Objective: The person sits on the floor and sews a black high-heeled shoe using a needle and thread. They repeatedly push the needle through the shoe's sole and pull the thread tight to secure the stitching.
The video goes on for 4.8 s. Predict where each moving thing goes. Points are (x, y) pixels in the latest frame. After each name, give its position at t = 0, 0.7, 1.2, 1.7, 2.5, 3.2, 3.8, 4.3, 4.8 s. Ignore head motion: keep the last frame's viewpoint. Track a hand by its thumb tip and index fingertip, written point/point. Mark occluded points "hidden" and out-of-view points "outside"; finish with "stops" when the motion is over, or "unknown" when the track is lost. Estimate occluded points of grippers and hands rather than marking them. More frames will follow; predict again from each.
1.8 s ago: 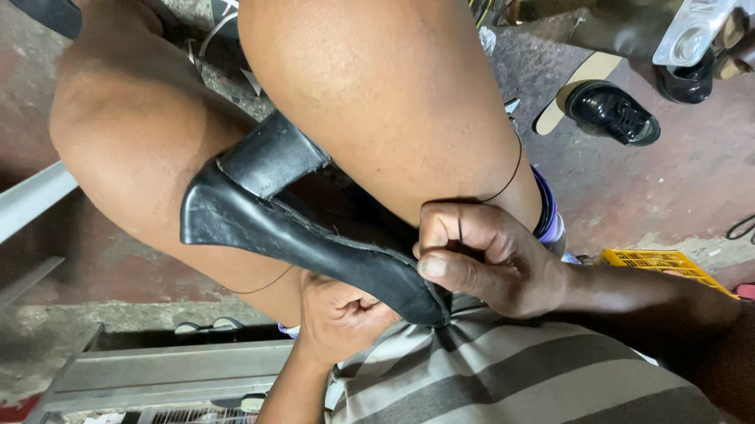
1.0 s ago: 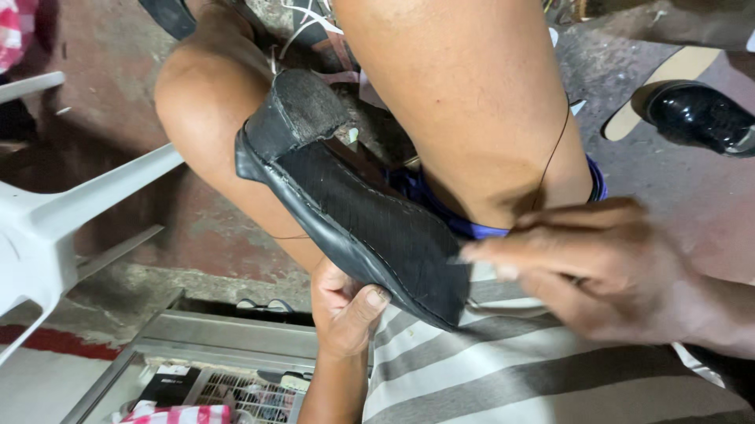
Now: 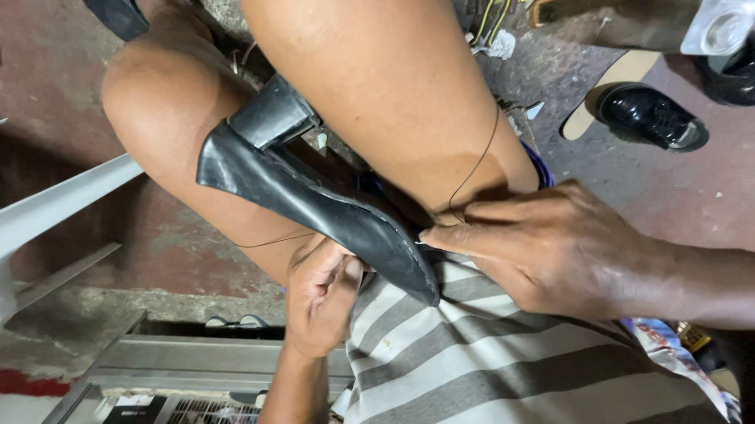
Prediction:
black high-heeled shoe: (309, 206) (312, 204) (318, 193) (323, 203) (326, 207) (327, 191) (332, 182) (452, 137) (315, 172)
sewing awl needle: (422, 243) (429, 229) (451, 241) (446, 237) (439, 231) (471, 219) (502, 207) (480, 216) (457, 225)
black thread: (478, 163) (489, 153) (249, 235) (253, 225) (253, 228) (253, 230) (260, 248) (225, 257) (261, 248)
left hand: (354, 271)/(369, 257) (401, 246)/(388, 222) (397, 272)/(392, 233) (415, 249)/(403, 220) (419, 248)/(408, 220) (401, 264)/(382, 237) (386, 270)/(372, 233) (330, 331)/(333, 321) (371, 238)/(374, 225)
right hand: (468, 258)/(433, 232) (479, 243)/(443, 221) (521, 261)/(462, 233) (484, 235)/(446, 221) (461, 238)/(453, 230) (481, 227)/(462, 222) (488, 199)/(486, 198) (536, 188)/(550, 180) (472, 218)/(451, 215)

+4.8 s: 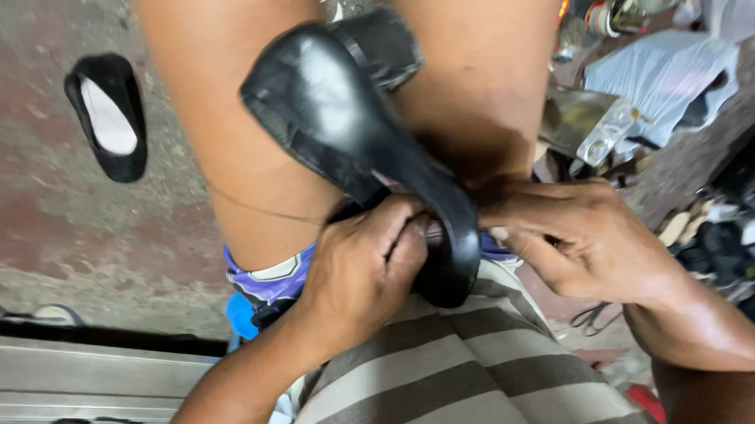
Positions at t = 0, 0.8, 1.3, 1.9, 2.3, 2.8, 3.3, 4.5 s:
black high-heeled shoe: (372, 141) (341, 166) (359, 166) (391, 165) (389, 150) (410, 141) (399, 141) (413, 141)
sewing awl needle: (486, 232) (460, 236) hidden hidden hidden (509, 235) (533, 219) (512, 221)
black thread: (271, 213) (278, 220) (276, 228) (503, 200) (508, 199) (542, 172) (466, 222) (483, 214)
left hand: (420, 227)/(424, 214) (407, 245)/(408, 238) (435, 274)/(430, 241) (447, 259)/(410, 235) (507, 239)/(512, 214) (485, 231)/(490, 214) (454, 219)/(459, 203) (487, 220)/(499, 193)
right hand: (504, 228)/(483, 222) (500, 245)/(477, 217) (497, 233)/(496, 226) (514, 250)/(548, 235) (499, 256)/(517, 232) (485, 254)/(477, 247) (492, 244)/(481, 218) (478, 227)/(477, 214)

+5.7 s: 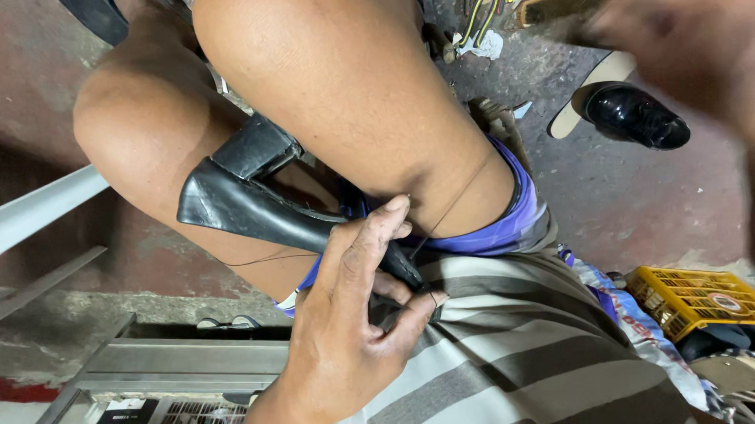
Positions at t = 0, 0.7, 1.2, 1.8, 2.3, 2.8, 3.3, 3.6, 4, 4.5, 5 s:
black high-heeled shoe: (281, 220) (278, 217) (280, 215) (280, 217) (298, 229) (304, 217) (304, 219) (303, 212) (304, 222) (305, 229) (303, 233)
sewing awl needle: hidden (500, 238) hidden hidden (478, 232) (455, 244) (449, 243) (450, 238) (453, 245) (457, 246) (460, 248)
black thread: (448, 212) (481, 179) (435, 213) (457, 202) (436, 185) (445, 178) (466, 186) (464, 183) (468, 186) (457, 190) (465, 166)
left hand: (438, 295)/(401, 195) (420, 276)/(378, 213) (447, 291)/(403, 191) (453, 272)/(399, 167) (328, 283)/(313, 268) (339, 276)/(345, 269) (237, 274)/(235, 284) (251, 278)/(213, 271) (387, 268)/(376, 255) (389, 279)/(382, 270) (315, 300)/(333, 298)
right hand: (570, 67)/(563, 57) (469, 257)/(465, 260) (479, 174)/(476, 168) (518, 247)/(484, 209) (472, 252)/(439, 190) (410, 299)/(388, 211) (412, 288)/(387, 218) (409, 286)/(386, 212) (417, 296)/(389, 203) (488, 303)/(451, 217) (448, 263)/(455, 260)

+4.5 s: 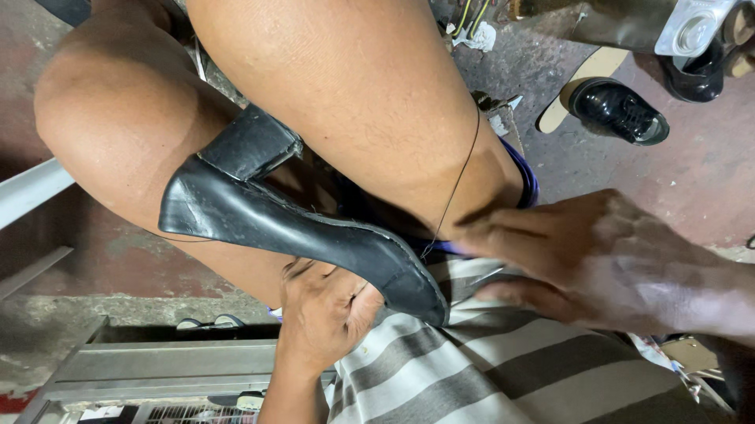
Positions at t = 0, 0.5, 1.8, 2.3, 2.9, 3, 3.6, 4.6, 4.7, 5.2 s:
black high-heeled shoe: (295, 230) (293, 234) (295, 236) (291, 242) (331, 257) (330, 257) (309, 221) (298, 207) (301, 209) (300, 214)
sewing awl needle: (454, 249) (458, 251) (449, 183) (504, 229) (417, 348) (415, 349) (415, 287) hidden hidden hidden
black thread: (454, 191) (464, 167) (476, 142) (436, 228) (503, 171) (503, 171) (465, 155) (440, 167) (441, 162) (439, 170)
left hand: (382, 282)/(376, 273) (306, 306)/(324, 302) (386, 275)/(346, 298) (366, 298)/(353, 269) (358, 346)/(342, 273) (361, 342)/(343, 273) (371, 293)/(359, 264) (390, 261)/(378, 238) (386, 264)/(379, 239) (384, 260)/(378, 242)
right hand: (485, 307)/(448, 219) (445, 266)/(451, 263) (419, 214)/(452, 237) (511, 193)/(465, 220) (484, 342)/(441, 330) (480, 342)/(436, 328) (481, 300)/(429, 276) (480, 262)/(425, 235) (488, 258)/(428, 233) (463, 250)/(422, 235)

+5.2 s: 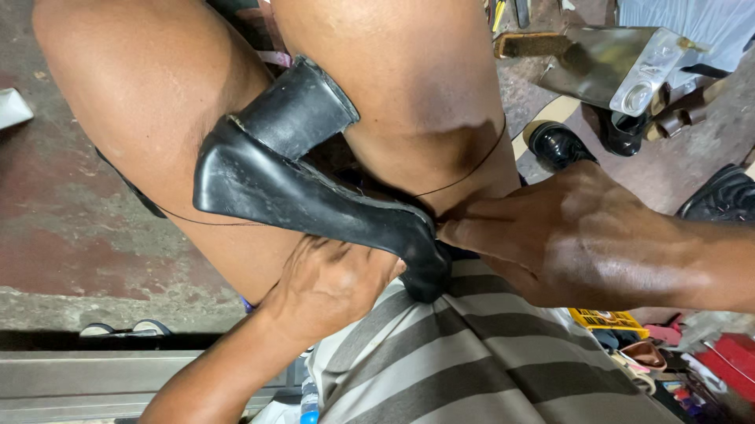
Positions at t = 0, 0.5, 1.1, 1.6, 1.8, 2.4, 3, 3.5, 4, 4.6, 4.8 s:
black high-heeled shoe: (316, 200) (317, 204) (347, 173) (405, 157) (416, 157) (326, 174) (323, 191) (322, 208) (333, 209) (345, 192) (334, 187)
sewing awl needle: hidden hidden hidden (527, 202) (531, 205) (488, 220) (449, 233) hidden hidden (475, 261) (499, 229)
black thread: (470, 173) (481, 180) (193, 213) (239, 244) (236, 245) (242, 243) (475, 154) (469, 168) (467, 213) (489, 150) (487, 152)
left hand: (399, 258)/(398, 238) (393, 247)/(406, 228) (207, 281)/(224, 292) (402, 281)/(404, 245) (415, 291)/(429, 265) (395, 242)/(400, 234) (401, 250)/(395, 250) (421, 279)/(409, 265) (430, 281)/(374, 281) (469, 248)/(473, 229) (442, 243)/(428, 231)
right hand: (488, 252)/(451, 234) (471, 251)/(471, 238) (479, 215)/(472, 215) (505, 203)/(507, 192) (509, 202)/(511, 194) (482, 238)/(465, 227) (512, 248)/(480, 226) (477, 257)/(502, 217) (521, 219)/(541, 198) (489, 289)/(486, 237) (471, 261)/(457, 230)

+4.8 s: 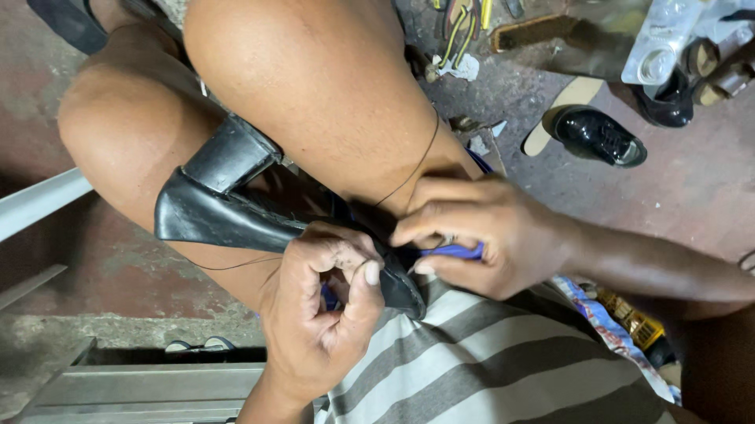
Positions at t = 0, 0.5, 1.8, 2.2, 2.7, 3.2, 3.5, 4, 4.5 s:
black high-heeled shoe: (265, 224) (264, 234) (278, 227) (277, 231) (266, 235) (275, 231) (296, 235) (290, 230) (287, 233)
sewing awl needle: (444, 239) (485, 256) (479, 239) (445, 271) (436, 268) (428, 266) (471, 225) (432, 247) (419, 256)
black thread: (413, 172) (444, 206) (463, 189) (459, 184) (453, 201) (455, 203) (429, 238) (418, 239) (468, 201)
left hand: (375, 259)/(353, 251) (380, 287)/(379, 228) (412, 288)/(365, 213) (430, 293)/(398, 214) (430, 299)/(387, 203) (427, 286)/(382, 193) (306, 297)/(304, 282) (270, 310)/(298, 300) (280, 307)/(256, 350)
right hand: (421, 271)/(402, 244) (480, 290)/(484, 288) (441, 269)/(442, 265) (419, 295)/(418, 281) (487, 125)/(474, 100) (447, 254)/(419, 219) (469, 238)/(429, 198) (392, 300)/(375, 220) (384, 297)/(364, 231)

